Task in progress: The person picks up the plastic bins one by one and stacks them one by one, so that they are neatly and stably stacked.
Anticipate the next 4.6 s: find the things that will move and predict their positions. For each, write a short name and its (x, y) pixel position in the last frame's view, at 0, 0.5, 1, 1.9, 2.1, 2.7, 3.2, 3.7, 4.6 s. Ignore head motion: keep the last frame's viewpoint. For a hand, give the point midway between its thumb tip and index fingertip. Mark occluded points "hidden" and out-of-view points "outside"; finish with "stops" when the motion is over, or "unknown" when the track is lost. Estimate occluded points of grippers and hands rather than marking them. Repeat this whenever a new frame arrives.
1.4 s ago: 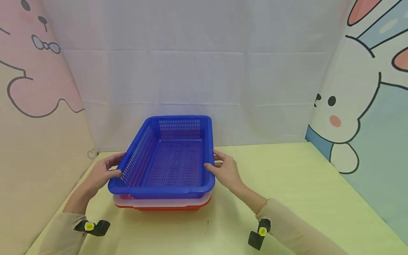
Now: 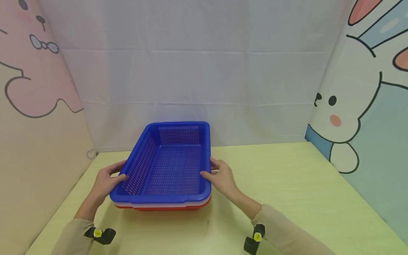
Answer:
blue plastic basket: (169, 165) (169, 165) (169, 167) (175, 166) (177, 166) (183, 166) (188, 165) (194, 165) (203, 165)
white plastic basket: (161, 205) (161, 205) (161, 205) (168, 205) (170, 205) (177, 204) (184, 204) (191, 203) (203, 203)
red plastic basket: (164, 209) (164, 209) (164, 209) (171, 208) (173, 207) (179, 207) (186, 207) (193, 206) (203, 206)
left hand: (126, 168) (125, 168) (126, 170) (132, 170) (133, 170) (139, 169) (145, 169) (152, 169) (161, 169)
right hand: (205, 165) (205, 166) (205, 168) (212, 167) (213, 166) (218, 166) (224, 166) (230, 165) (240, 165)

